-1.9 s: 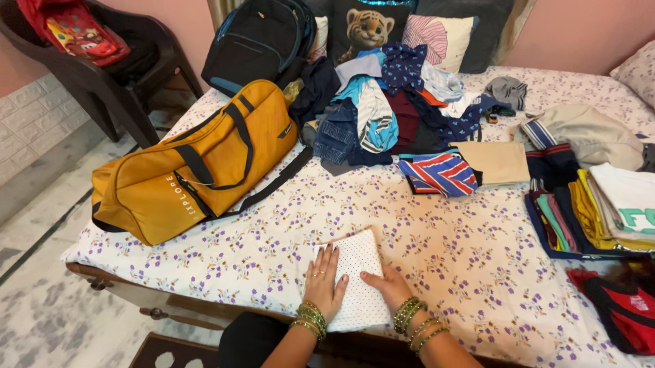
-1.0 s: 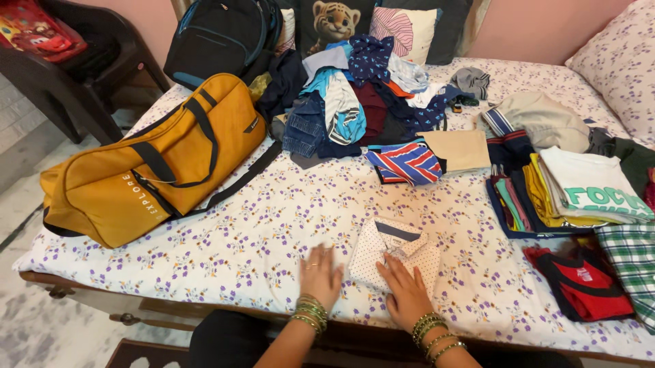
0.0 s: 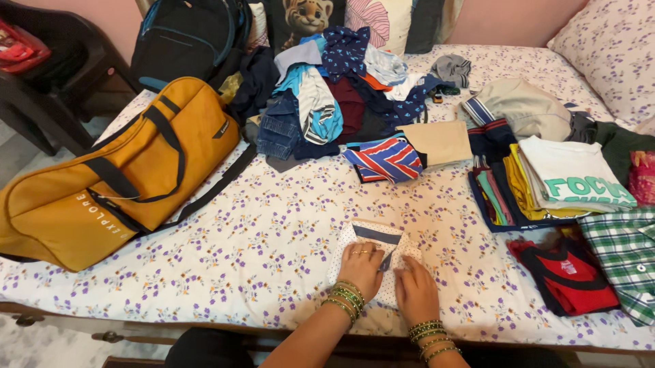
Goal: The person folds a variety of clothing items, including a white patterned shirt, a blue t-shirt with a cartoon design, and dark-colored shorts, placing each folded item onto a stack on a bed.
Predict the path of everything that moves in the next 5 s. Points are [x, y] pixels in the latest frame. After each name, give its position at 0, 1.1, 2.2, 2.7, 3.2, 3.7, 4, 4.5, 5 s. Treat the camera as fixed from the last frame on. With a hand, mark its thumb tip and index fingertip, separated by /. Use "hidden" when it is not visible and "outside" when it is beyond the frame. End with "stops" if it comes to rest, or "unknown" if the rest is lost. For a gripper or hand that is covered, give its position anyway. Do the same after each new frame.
white dotted collared shirt: [383, 266] [377, 265] [381, 263] [346, 219] stops
left hand: [379, 272]/[380, 251] [365, 246]/[363, 243] [356, 254]/[353, 250] [320, 218]/[318, 220] [285, 208]/[311, 223] [281, 211]/[307, 221] [281, 210]/[308, 220] [282, 212]/[304, 221] [283, 213]/[303, 221]
right hand: [397, 277]/[399, 272] [385, 291]/[382, 264] [408, 277]/[405, 272] [412, 243]/[410, 234] [400, 187]/[399, 182] [405, 164]/[399, 162] [404, 142]/[413, 126] [392, 172]/[392, 165] [412, 121]/[417, 113]

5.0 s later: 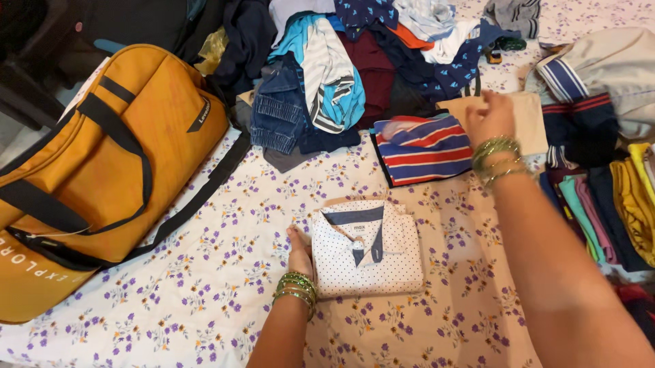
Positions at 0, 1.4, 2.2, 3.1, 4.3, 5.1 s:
white dotted collared shirt: [366, 250] [366, 250] [366, 250] [371, 255] outside outside
left hand: [286, 230]/[313, 233] [288, 232]/[312, 236] [286, 229]/[311, 235] [345, 264]/[340, 256] outside [507, 254]/[510, 244]
right hand: [468, 107]/[478, 94] [425, 117]/[430, 116] [417, 164]/[432, 131] [419, 278]/[423, 255] outside outside

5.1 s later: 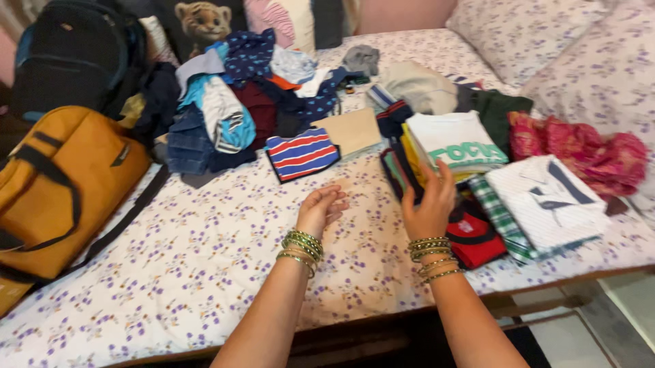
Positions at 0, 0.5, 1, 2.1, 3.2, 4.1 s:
blue panda t-shirt: [223, 112] [223, 112] [223, 112] [257, 212] [269, 308] [279, 299]
left hand: [332, 193]/[337, 189] [256, 220]/[252, 211] [248, 171]/[246, 161] [323, 287]/[321, 285] [269, 227]/[278, 221] [255, 265]/[249, 248]
right hand: [412, 187]/[427, 164] [317, 218]/[330, 198] [312, 207]/[322, 189] [319, 248]/[320, 246] [278, 267]/[286, 235] [323, 221]/[314, 217]

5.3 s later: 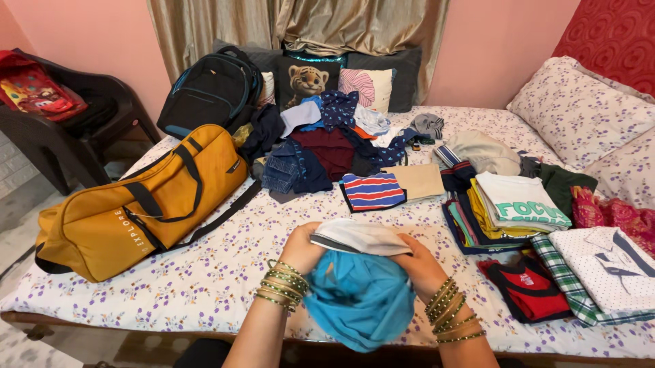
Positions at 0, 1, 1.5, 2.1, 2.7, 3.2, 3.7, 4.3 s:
blue panda t-shirt: [360, 286] [350, 284] [361, 275] [346, 271] [371, 265] [364, 261] [356, 283] [383, 278]
left hand: [336, 244]/[338, 236] [336, 230]/[356, 236] [315, 234]/[328, 235] [319, 224]/[341, 223] [304, 225]/[295, 216] [345, 230]/[344, 236] [337, 232]/[329, 239] [351, 244]/[347, 237]
right hand: [389, 253]/[382, 238] [401, 243]/[389, 233] [453, 231]/[451, 226] [359, 269]/[352, 263] [397, 231]/[404, 197] [389, 227]/[398, 195] [408, 223]/[393, 224] [414, 225]/[402, 211]

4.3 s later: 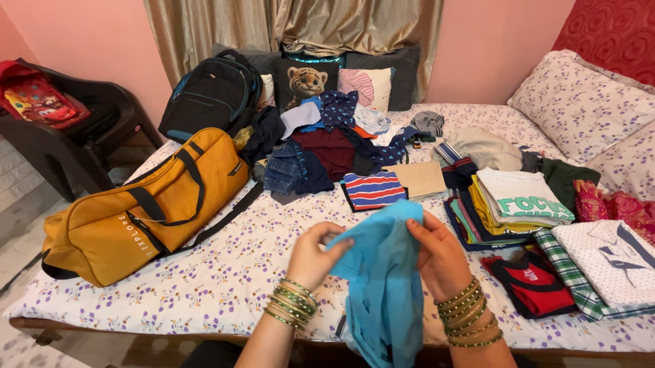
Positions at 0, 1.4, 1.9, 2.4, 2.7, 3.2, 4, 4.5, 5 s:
blue panda t-shirt: [384, 276] [342, 218] [353, 190] [362, 199] [353, 197] [344, 219] [332, 212] [354, 210] [437, 176]
left hand: [351, 242]/[347, 236] [316, 142]/[310, 135] [321, 208]/[315, 187] [336, 211]/[331, 208] [295, 160]/[290, 154] [304, 153]/[298, 146] [283, 116]/[286, 120] [308, 121]/[303, 113] [380, 99]/[381, 94]
right hand: [414, 222]/[401, 208] [372, 144]/[360, 123] [373, 120]/[372, 103] [377, 120]/[379, 104] [405, 123]/[408, 115] [410, 137]/[414, 134] [411, 151]/[406, 159] [439, 139]/[440, 141] [523, 120]/[529, 122]

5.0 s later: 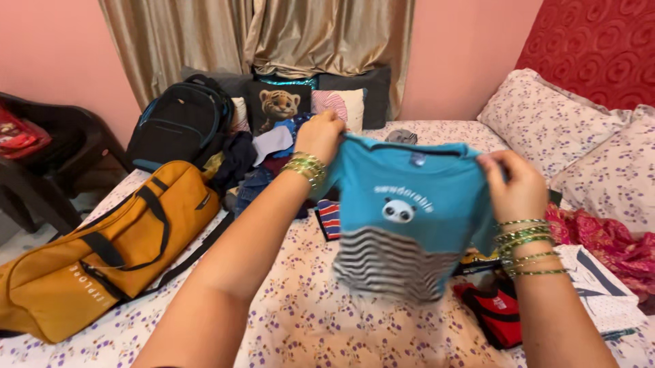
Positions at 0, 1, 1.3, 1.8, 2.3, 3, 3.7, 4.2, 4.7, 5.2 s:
blue panda t-shirt: [401, 217] [313, 272] [305, 275] [312, 280] [314, 261] [308, 264] [302, 240] [309, 229] [319, 250] [328, 295]
left hand: [341, 136]/[342, 131] [238, 236]/[244, 231] [255, 265]/[256, 254] [317, 330]/[315, 316] [255, 292]/[261, 286] [223, 230]/[218, 228] [191, 208]/[191, 190] [212, 177]/[215, 158] [230, 284]/[237, 264] [240, 360]/[245, 347]
right hand: [481, 162]/[487, 163] [259, 324]/[259, 309] [342, 292]/[345, 288] [399, 292]/[405, 287] [412, 263]/[414, 260] [419, 231]/[414, 227] [418, 210]/[421, 197] [416, 183]/[421, 178] [421, 275]/[418, 265] [450, 344]/[443, 336]

